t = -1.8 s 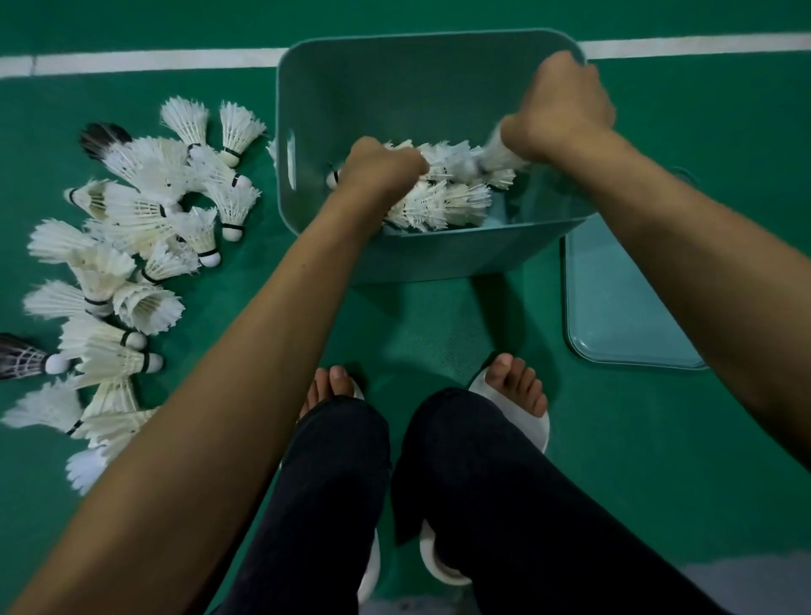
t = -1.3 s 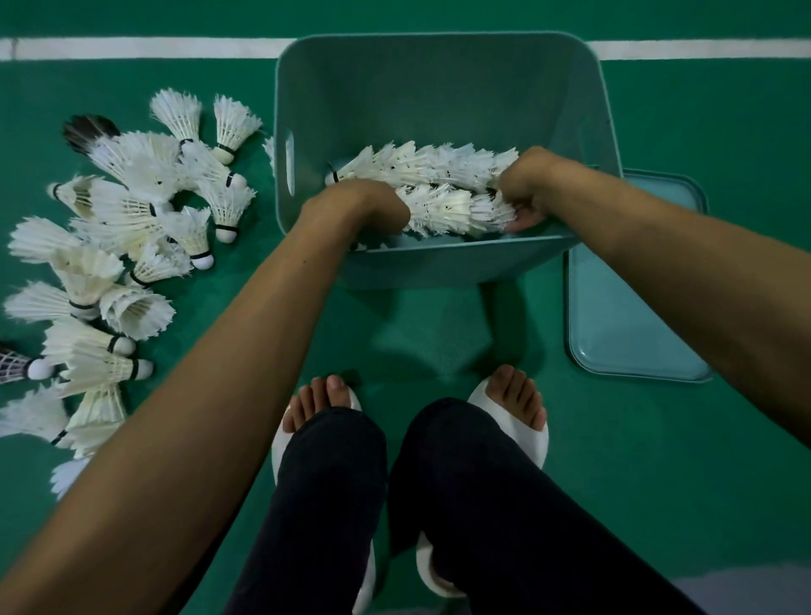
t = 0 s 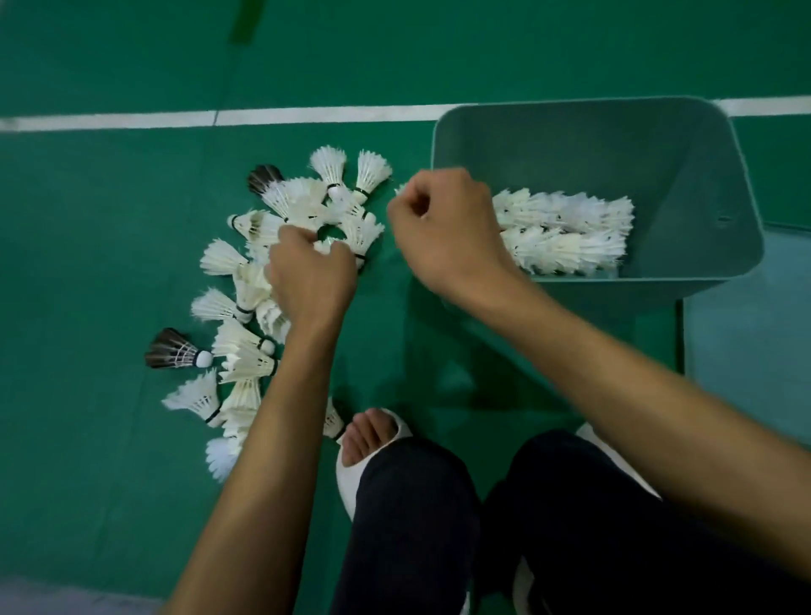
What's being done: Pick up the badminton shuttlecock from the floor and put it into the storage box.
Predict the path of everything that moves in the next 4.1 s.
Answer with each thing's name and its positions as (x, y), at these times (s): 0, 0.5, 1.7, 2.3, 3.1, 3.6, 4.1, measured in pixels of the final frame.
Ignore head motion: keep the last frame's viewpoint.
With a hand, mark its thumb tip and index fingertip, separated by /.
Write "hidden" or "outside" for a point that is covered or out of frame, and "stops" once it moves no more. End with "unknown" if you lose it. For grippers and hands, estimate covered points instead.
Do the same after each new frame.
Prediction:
white feather shuttlecock: (332, 418) (313, 402) (353, 216) (528, 266) (482, 281) stops
white feather shuttlecock: (272, 320) (297, 312) (318, 232) (502, 136) (562, 192) (551, 270) (500, 282)
white feather shuttlecock: (251, 285) (257, 275) (312, 250) (529, 203) (524, 229) (510, 199) (503, 207)
left hand: (331, 250)/(317, 240) (304, 317)/(285, 283) (342, 235)/(328, 242) (535, 132)/(515, 165) (573, 216)/(540, 222) (496, 232)/(478, 154) (490, 221)/(480, 184)
right hand: (407, 204)/(410, 234) (326, 414)/(323, 378) (369, 231)/(369, 235) (522, 255)/(535, 252) (588, 135)/(586, 167) (565, 264)/(572, 264) (504, 287)/(506, 286)

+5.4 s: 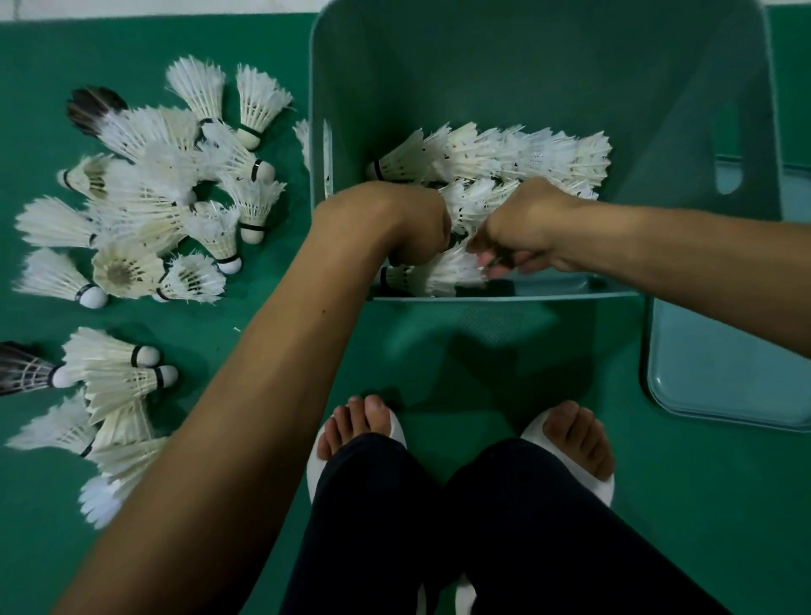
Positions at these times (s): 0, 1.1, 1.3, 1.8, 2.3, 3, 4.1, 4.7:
white feather shuttlecock: (190, 280) (190, 280) (180, 287) (203, 283) (120, 226) (455, 213) (459, 247) (434, 229)
white feather shuttlecock: (215, 235) (215, 235) (215, 235) (192, 248) (113, 111) (457, 125) (519, 170) (577, 237)
white feather shuttlecock: (255, 208) (255, 208) (255, 208) (237, 217) (171, 158) (556, 269) (508, 267) (508, 267)
left hand: (413, 234)/(440, 245) (217, 310)/(175, 257) (223, 283)/(186, 283) (243, 279)/(241, 285) (184, 206)/(190, 225) (518, 136)/(461, 182) (499, 212)/(525, 221) (464, 183)/(458, 193)
right hand: (473, 243)/(480, 252) (231, 326)/(254, 314) (260, 280)/(254, 251) (250, 260)/(245, 251) (157, 147)/(132, 111) (565, 269)/(581, 248) (561, 193)/(547, 166) (581, 227)/(587, 220)

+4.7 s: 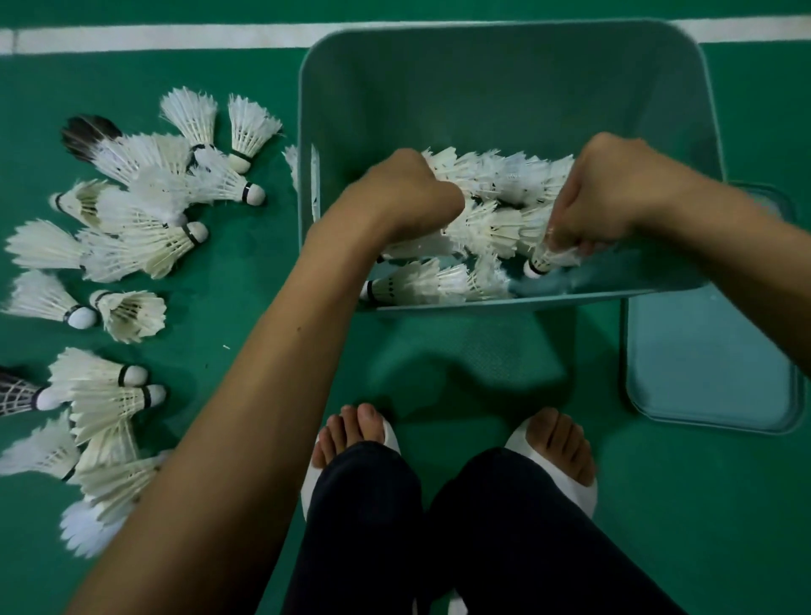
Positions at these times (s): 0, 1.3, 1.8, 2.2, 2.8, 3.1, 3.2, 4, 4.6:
white feather shuttlecock: (418, 246) (453, 229) (504, 213) (560, 266) (532, 274) (525, 276) stops
white feather shuttlecock: (553, 252) (510, 277) (510, 277) (510, 277) (510, 277) hidden hidden hidden hidden
cream feather shuttlecock: (129, 314) (129, 314) (129, 314) (129, 314) (129, 314) (129, 314) (129, 314) (129, 314) (138, 284)
left hand: (446, 203)/(440, 213) (498, 107)/(470, 154) (498, 83)/(475, 143) (457, 247)/(475, 255) (464, 251)/(501, 255) (455, 260)/(478, 270) (455, 260)/(479, 269) (188, 197)/(200, 182) (196, 299)/(153, 274)
right hand: (556, 243)/(561, 237) (515, 239)/(501, 207) (521, 220)/(529, 213) (567, 252)/(580, 244) (538, 274)/(545, 270) (546, 279)/(555, 278) (544, 278)/(553, 279) (212, 267)/(236, 279) (249, 271)/(260, 222)

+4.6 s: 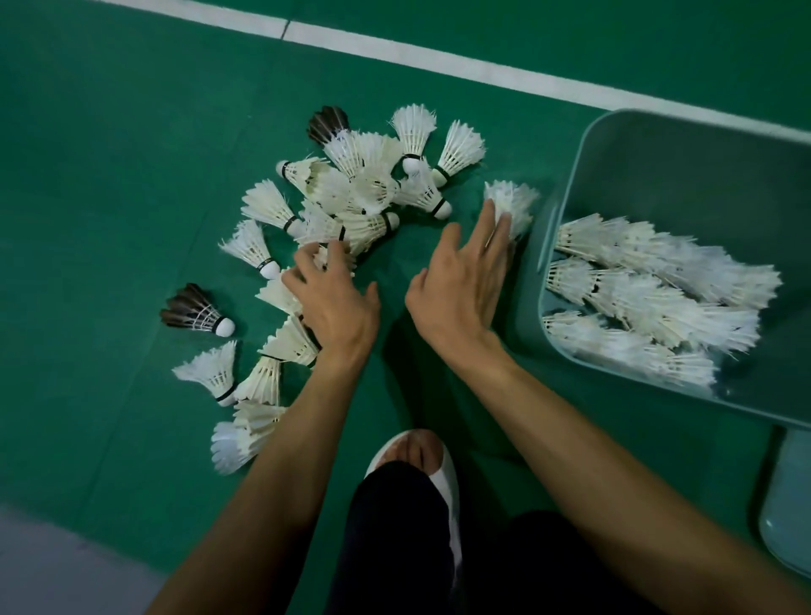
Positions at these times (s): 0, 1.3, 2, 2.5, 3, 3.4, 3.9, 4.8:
white feather shuttlecock: (511, 205) (471, 274) (456, 345) (521, 440) (560, 455) outside (760, 380) (780, 391)
white feather shuttlecock: hidden (426, 259) (426, 259) (426, 259) (468, 274) (678, 222) (672, 265) (730, 315)
cream feather shuttlecock: (324, 257) (393, 311) (403, 263) (433, 263) (433, 267) (581, 212) (645, 267) (681, 259)
left hand: (370, 287)/(346, 255) (400, 265)/(413, 308) (433, 277)/(397, 265) (472, 286)/(434, 250) (460, 286)/(448, 286) (666, 232)/(639, 244) (698, 283)/(659, 274) (703, 308)/(705, 307)
right hand: (433, 280)/(456, 241) (459, 321)/(457, 291) (464, 370)/(452, 349) (516, 406)/(524, 404) (554, 420)/(557, 417) outside (783, 360)/(792, 355) (748, 324)/(733, 285)

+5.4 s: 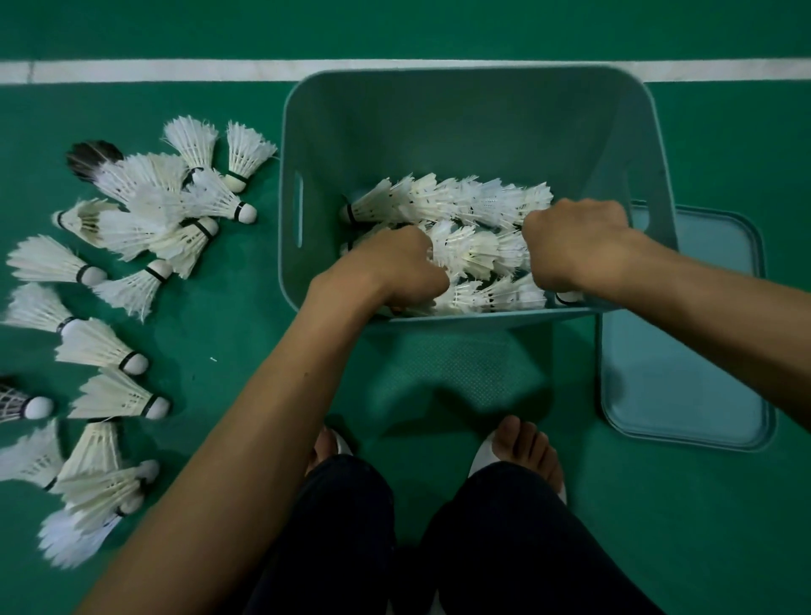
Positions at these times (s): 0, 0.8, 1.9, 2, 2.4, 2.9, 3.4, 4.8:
white feather shuttlecock: (566, 295) (547, 295) (538, 292) (538, 291) (536, 283) (536, 283) (536, 283) (540, 289)
cream feather shuttlecock: hidden hidden hidden hidden (438, 217) (379, 177) (364, 166) (351, 180)
left hand: (432, 277)/(425, 277) (417, 286)/(417, 290) (410, 287)/(418, 280) (414, 287)/(420, 280) (479, 103)/(449, 175) (412, 228)/(386, 161) (380, 209)/(372, 168) (523, 305)/(514, 267)
right hand: (558, 249)/(553, 248) (535, 266)/(554, 258) (545, 276)/(537, 255) (541, 275)/(533, 255) (449, 241)/(452, 208) (402, 192)/(428, 209) (453, 188)/(457, 189) (561, 270)/(557, 271)

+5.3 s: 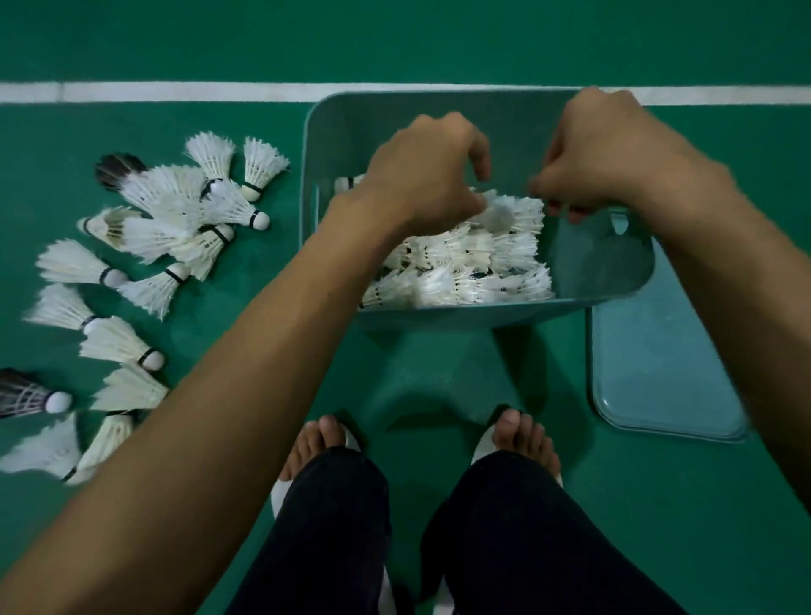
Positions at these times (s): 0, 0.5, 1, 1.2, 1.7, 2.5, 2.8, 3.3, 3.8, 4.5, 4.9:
white feather shuttlecock: (130, 389) (149, 398) (166, 406) (203, 384) (160, 281) (451, 173) (417, 198) hidden hidden (399, 178) (399, 178)
white feather shuttlecock: (108, 440) (129, 426) (150, 414) (168, 409) (110, 337) (380, 164) (372, 177) (429, 167) (407, 171) (450, 229) (441, 239)
cream feather shuttlecock: hidden hidden hidden (178, 468) (133, 440) (396, 264) (390, 262) (433, 258) (474, 212) (481, 182) (496, 173)
left hand: (484, 200)/(485, 177) (153, 328)/(145, 316) (173, 436)/(151, 400) (186, 429)/(174, 391) (144, 321)/(149, 312) (416, 169)/(413, 160) (399, 149)/(404, 171) (431, 120)/(440, 146) (406, 157)/(407, 139) (447, 227)/(455, 186) (446, 233)/(446, 216)
right hand: (555, 194)/(554, 200) (191, 292)/(193, 296) (210, 410)/(128, 374) (204, 383)/(202, 370) (128, 254)/(175, 274) (458, 156)/(466, 162) (409, 176)/(415, 180) (440, 266)/(416, 248) (470, 243)/(481, 205) (469, 209)/(503, 169) (489, 173)/(509, 192)

